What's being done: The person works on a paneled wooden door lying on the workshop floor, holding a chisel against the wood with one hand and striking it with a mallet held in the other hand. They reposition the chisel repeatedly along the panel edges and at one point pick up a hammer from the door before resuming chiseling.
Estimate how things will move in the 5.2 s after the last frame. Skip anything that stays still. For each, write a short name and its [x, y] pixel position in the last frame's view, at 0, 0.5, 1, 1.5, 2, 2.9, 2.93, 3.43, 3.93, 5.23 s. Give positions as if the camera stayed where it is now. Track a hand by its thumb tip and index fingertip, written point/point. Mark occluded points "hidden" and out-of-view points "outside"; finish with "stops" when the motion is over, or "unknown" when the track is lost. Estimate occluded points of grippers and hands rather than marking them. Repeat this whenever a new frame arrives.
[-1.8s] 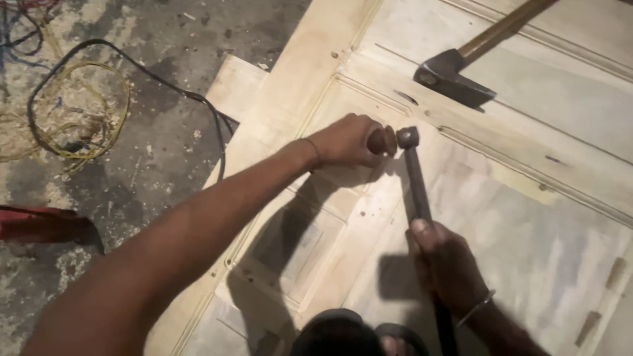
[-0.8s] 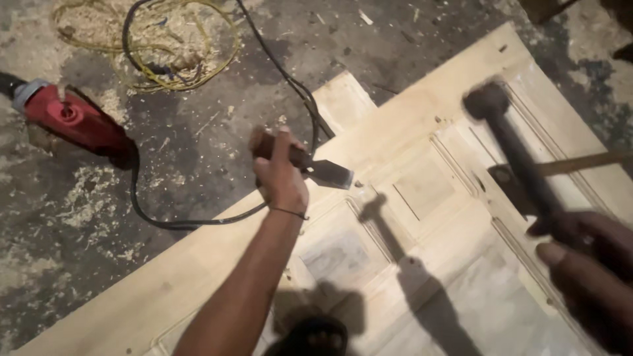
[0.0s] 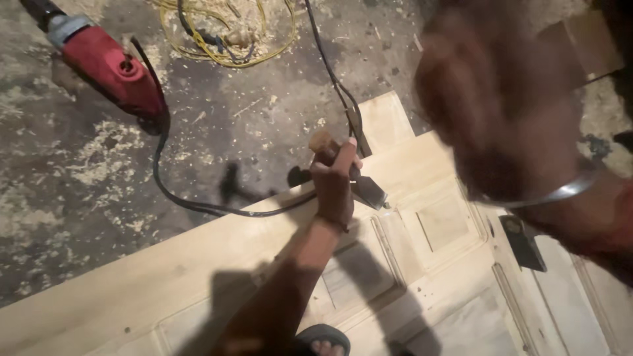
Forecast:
wide chisel with wooden handle: [349, 172] [351, 172] [325, 145] [449, 166] [608, 225] [554, 180] [553, 181] [481, 203] [494, 147] [555, 196]
dark metal hammer: [460, 40] [470, 81] [513, 159] outside [419, 352] outside outside [493, 343] [479, 355] [510, 296]
adze with wooden handle: [524, 237] [524, 237] [524, 237] [524, 237] [524, 237] [524, 237] [524, 237] [544, 226] [567, 153] [492, 23]
left hand: [351, 142]/[345, 157] [353, 141]/[349, 153] [316, 114]/[305, 114] [474, 132]/[457, 126] outside/[629, 202] [558, 202]/[556, 194] [556, 202]/[554, 194] [521, 233]/[517, 231] [531, 166]/[534, 162] [559, 219]/[558, 207]
right hand: [374, 92]/[381, 88] [389, 102]/[386, 83] [515, 209]/[519, 200] outside outside outside outside [483, 344]/[472, 342] outside [506, 304]/[488, 300]

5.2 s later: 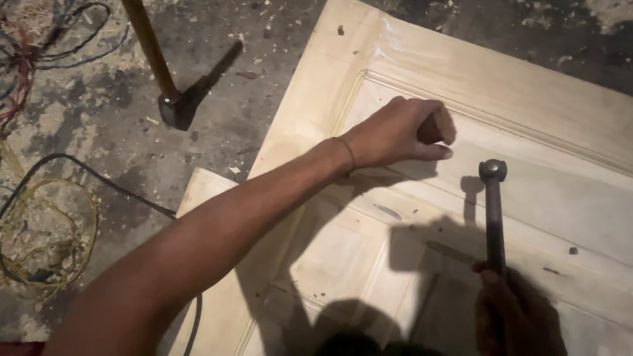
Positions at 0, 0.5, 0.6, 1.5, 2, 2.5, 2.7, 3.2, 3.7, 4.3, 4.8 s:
wide chisel with wooden handle: [427, 129] [413, 131] [412, 130] [411, 134] [398, 120] [407, 130] [409, 125] [416, 139] [416, 138] [414, 136] [258, 108]
dark metal hammer: [496, 252] [479, 244] [480, 244] [579, 217] [487, 237] [500, 239] [496, 240] [492, 240] [517, 228] [477, 235] [508, 232]
left hand: [451, 155]/[443, 136] [435, 155]/[426, 137] [431, 154]/[423, 137] [426, 159]/[423, 142] [415, 141]/[408, 129] [421, 149]/[421, 136] [424, 145]/[424, 133] [430, 160]/[429, 146] [428, 161]/[429, 145] [425, 158]/[429, 143] [260, 69]/[248, 62]
right hand: [490, 273]/[476, 271] [480, 268]/[463, 264] [481, 269]/[465, 265] [568, 231]/[546, 245] [484, 249]/[478, 276] [494, 248]/[481, 279] [494, 249]/[478, 280] [501, 246]/[476, 273] [480, 257]/[488, 265] [480, 249]/[472, 262] [504, 228]/[498, 267]

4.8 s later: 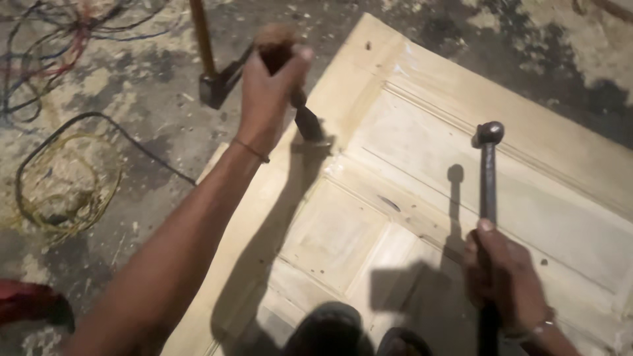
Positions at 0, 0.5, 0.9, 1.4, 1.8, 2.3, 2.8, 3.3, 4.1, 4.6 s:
wide chisel with wooden handle: [295, 91] [267, 136] [274, 133] [279, 131] [281, 131] [244, 119] [312, 98] [588, 121] outside outside
dark metal hammer: [488, 227] [471, 120] [238, 2] [181, 19] [256, 20] [351, 21] outside outside outside outside
left hand: [304, 59]/[294, 53] [240, 104]/[242, 110] [257, 108]/[242, 103] [267, 107]/[260, 108] [266, 108]/[257, 104] [224, 95]/[222, 96] [323, 47]/[305, 38] [621, 136]/[604, 124] outside outside
right hand: [484, 224]/[476, 258] [460, 150]/[472, 141] [240, 50]/[246, 36] [180, 38]/[174, 37] [196, 16]/[219, 14] [365, 71]/[380, 62] outside outside outside outside

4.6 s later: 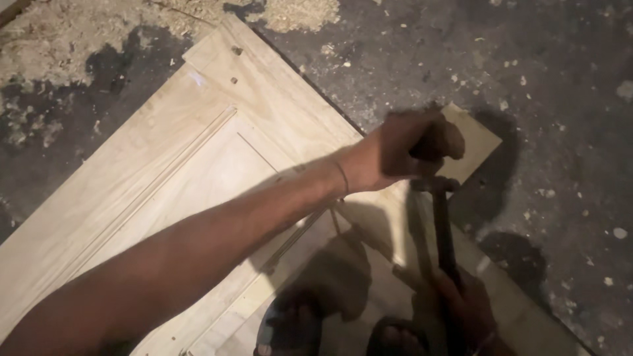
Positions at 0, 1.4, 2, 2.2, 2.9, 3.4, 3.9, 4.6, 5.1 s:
wide chisel with wooden handle: [425, 144] [434, 149] [432, 151] [432, 149] [419, 162] [440, 162] [436, 161] [437, 162] [247, 123]
dark metal hammer: [448, 259] [442, 256] [513, 235] [562, 301] [495, 260] [506, 262] [546, 252] [496, 244] [523, 225]
left hand: [441, 160]/[453, 149] [455, 170]/[466, 159] [442, 173]/[464, 162] [433, 169]/[452, 159] [429, 182]/[447, 167] [449, 179]/[466, 171] [439, 178]/[441, 168] [441, 178]/[460, 165] [215, 83]/[211, 78]
right hand: [437, 270]/[436, 275] [451, 267]/[438, 281] [519, 260]/[511, 275] [545, 262]/[541, 264] [477, 267]/[487, 298] [502, 263]/[480, 285] [554, 262]/[509, 269] [495, 250]/[490, 274] [533, 232]/[511, 266]

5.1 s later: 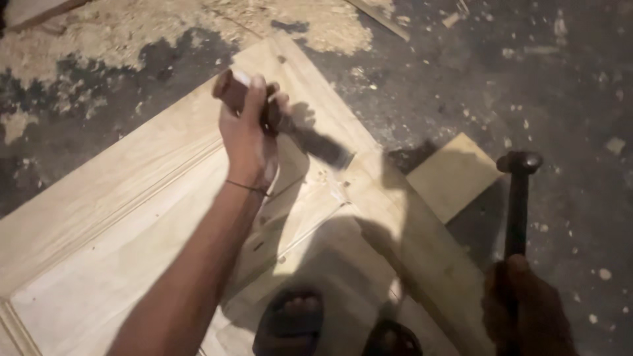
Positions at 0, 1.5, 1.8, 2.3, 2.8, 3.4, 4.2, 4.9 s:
wide chisel with wooden handle: [283, 123] [304, 144] [306, 146] [306, 150] [219, 110] outside [353, 41] [346, 32]
dark metal hammer: [514, 252] [299, 41] [297, 33] [293, 18] [418, 151] [412, 215] [438, 233] [439, 224]
left hand: [265, 84]/[258, 80] [301, 115]/[301, 123] [302, 118]/[306, 133] [294, 128]/[297, 133] [200, 64]/[191, 69] outside [371, 53]/[375, 44] [363, 46]/[372, 33]
right hand: [522, 259]/[500, 289] [283, 52]/[297, 46] outside [321, 49]/[345, 42] [419, 174]/[428, 185] [406, 230]/[408, 227] [430, 232]/[432, 241] [427, 219]/[423, 235]

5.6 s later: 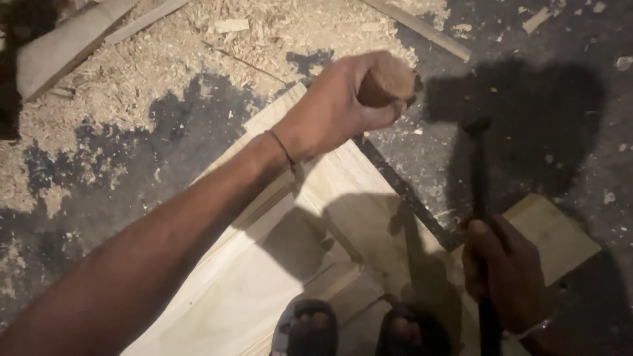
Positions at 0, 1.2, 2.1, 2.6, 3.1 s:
wide chisel with wooden handle: [373, 91] [401, 90] [416, 123] stops
dark metal hammer: [482, 227] [542, 229] [506, 219] [477, 255] [471, 215]
left hand: [400, 114]/[405, 79] [426, 121]/[417, 99] [430, 148]/[442, 127] [419, 149]/[420, 132] [417, 150]/[428, 128]
right hand: [476, 222]/[461, 229] [542, 197]/[529, 203] [521, 206]/[486, 231] [499, 208]/[482, 245] [468, 226]/[474, 254]

